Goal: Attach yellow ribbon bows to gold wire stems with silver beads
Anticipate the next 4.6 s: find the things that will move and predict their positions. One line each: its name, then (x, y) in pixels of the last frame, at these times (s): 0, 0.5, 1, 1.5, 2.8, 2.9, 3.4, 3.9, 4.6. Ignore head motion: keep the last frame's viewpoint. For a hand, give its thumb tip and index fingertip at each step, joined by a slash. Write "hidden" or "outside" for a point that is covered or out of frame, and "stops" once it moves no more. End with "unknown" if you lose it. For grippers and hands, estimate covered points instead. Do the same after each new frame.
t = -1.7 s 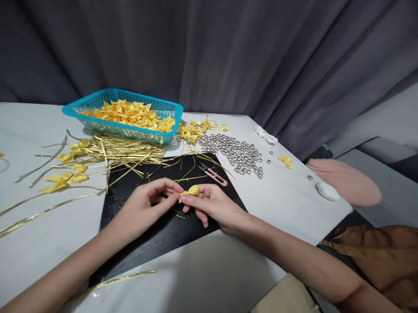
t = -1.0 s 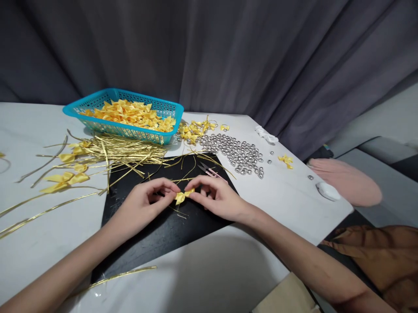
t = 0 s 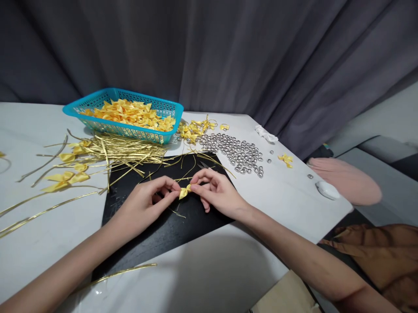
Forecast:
yellow ribbon bow: (185, 191) (188, 190) (189, 189) (184, 195) (185, 182) (188, 180) (181, 187) (178, 191) (146, 184)
sewing needle with thread: hidden hidden hidden hidden (174, 181) (177, 179) (164, 183) (163, 183) hidden
left hand: (181, 192)/(180, 194) (184, 192)/(184, 192) (186, 195)/(185, 195) (185, 192)/(184, 192) (176, 177)/(171, 179) (175, 183)/(171, 199) unknown
right hand: (189, 186)/(192, 183) (180, 203)/(186, 184) (182, 198)/(187, 185) (185, 190)/(186, 189) (189, 187)/(192, 184) (193, 187)/(193, 187) (187, 193)/(186, 195) (186, 198)/(184, 201) (182, 207)/(180, 210)

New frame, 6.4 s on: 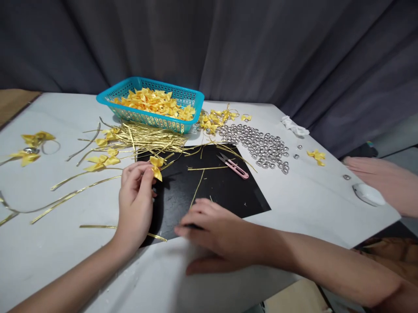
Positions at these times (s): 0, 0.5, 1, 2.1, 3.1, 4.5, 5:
yellow ribbon bow: hidden (169, 172) (176, 176) (201, 197) (193, 184) (195, 187) (195, 187)
sewing needle with thread: hidden hidden hidden hidden (208, 179) (202, 189) (202, 189)
right hand: (186, 279)/(175, 235) outside outside (203, 188)/(206, 189) (214, 182)/(215, 180) (213, 196)/(202, 193) (214, 196)/(202, 192)

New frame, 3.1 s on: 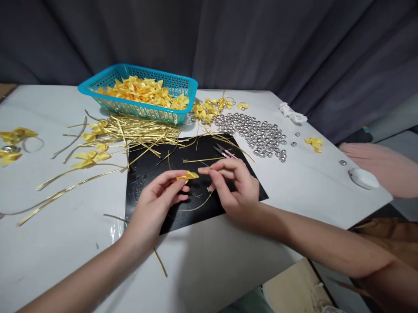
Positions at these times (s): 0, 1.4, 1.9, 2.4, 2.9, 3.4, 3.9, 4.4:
yellow ribbon bow: (188, 177) (190, 179) (191, 179) (191, 180) (191, 179) (190, 181) (194, 183) (190, 178)
sewing needle with thread: (203, 170) (198, 181) (198, 181) (198, 181) (196, 184) (196, 187) (200, 191) (194, 185)
left hand: (191, 178)/(188, 174) (189, 180)/(183, 185) (191, 180)/(184, 184) (190, 181)/(184, 183) (191, 183)/(185, 182) (187, 192)/(187, 189) (186, 204)/(197, 198) (182, 196)/(188, 187)
right hand: (210, 173)/(210, 171) (210, 188)/(198, 186) (210, 187)/(198, 184) (211, 188)/(199, 185) (207, 195)/(198, 190) (208, 199)/(199, 193) (211, 199)/(202, 195) (206, 195)/(194, 192)

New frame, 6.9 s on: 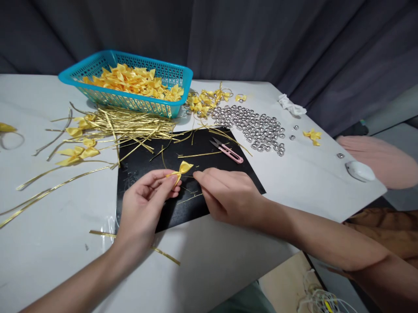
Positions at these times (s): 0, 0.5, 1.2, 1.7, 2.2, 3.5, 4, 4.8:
yellow ribbon bow: (182, 170) (185, 174) (185, 173) (186, 174) (187, 177) (201, 187) (198, 189) (200, 192)
sewing needle with thread: (190, 177) (189, 178) (191, 177) (190, 179) (192, 185) hidden hidden (205, 184)
left hand: (181, 175)/(177, 174) (182, 176)/(179, 177) (183, 177)/(178, 177) (185, 179)/(182, 178) (181, 196)/(185, 191) (190, 202)/(200, 203) (185, 203)/(204, 206) (171, 223)/(200, 213)
right hand: (206, 185)/(196, 185) (202, 186)/(190, 177) (205, 187)/(194, 185) (204, 190)/(192, 186) (204, 192)/(200, 197) (203, 197)/(198, 202) (201, 198)/(195, 207) (193, 201)/(189, 207)

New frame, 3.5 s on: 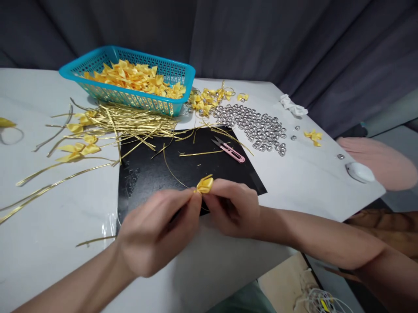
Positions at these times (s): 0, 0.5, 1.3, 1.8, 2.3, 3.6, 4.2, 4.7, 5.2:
yellow ribbon bow: (204, 185) (201, 188) (202, 190) (203, 194) (199, 191) (199, 189) (201, 196) (207, 197) (208, 195)
sewing needle with thread: hidden hidden (207, 182) (205, 185) (204, 184) hidden hidden hidden (316, 105)
left hand: (193, 200)/(202, 202) (187, 201)/(207, 204) (173, 221)/(202, 211) (174, 218)/(203, 209) (170, 213)/(191, 204) (186, 197)/(198, 191) (186, 216)/(205, 204) (194, 238)/(211, 218) (192, 226)/(209, 209)
right hand: (206, 195)/(201, 200) (203, 196)/(198, 206) (195, 199)/(190, 206) (195, 206)/(200, 220) (196, 204)/(198, 217) (196, 179)/(197, 187) (205, 192)/(207, 205) (217, 191)/(212, 206) (301, 111)/(287, 146)

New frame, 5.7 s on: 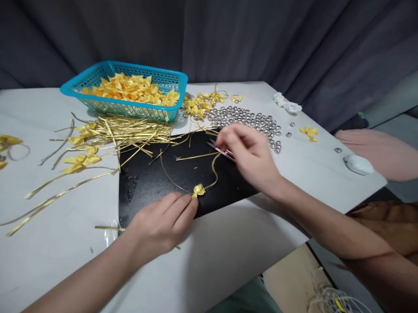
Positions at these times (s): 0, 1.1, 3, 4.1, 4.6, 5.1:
yellow ribbon bow: (199, 190) (191, 186) (199, 169) (220, 192) stops
sewing needle with thread: (219, 139) hidden hidden (271, 199) stops
silver bead: hidden hidden hidden hidden (258, 147) (242, 144)
left hand: (187, 210)/(197, 202) (177, 193)/(184, 196) (199, 242)/(186, 268) unknown
right hand: (221, 129)/(221, 148) (179, 195)/(188, 196) (195, 174)/(204, 175) (295, 167)/(290, 176) (261, 150)/(253, 147) (244, 139)/(237, 145)

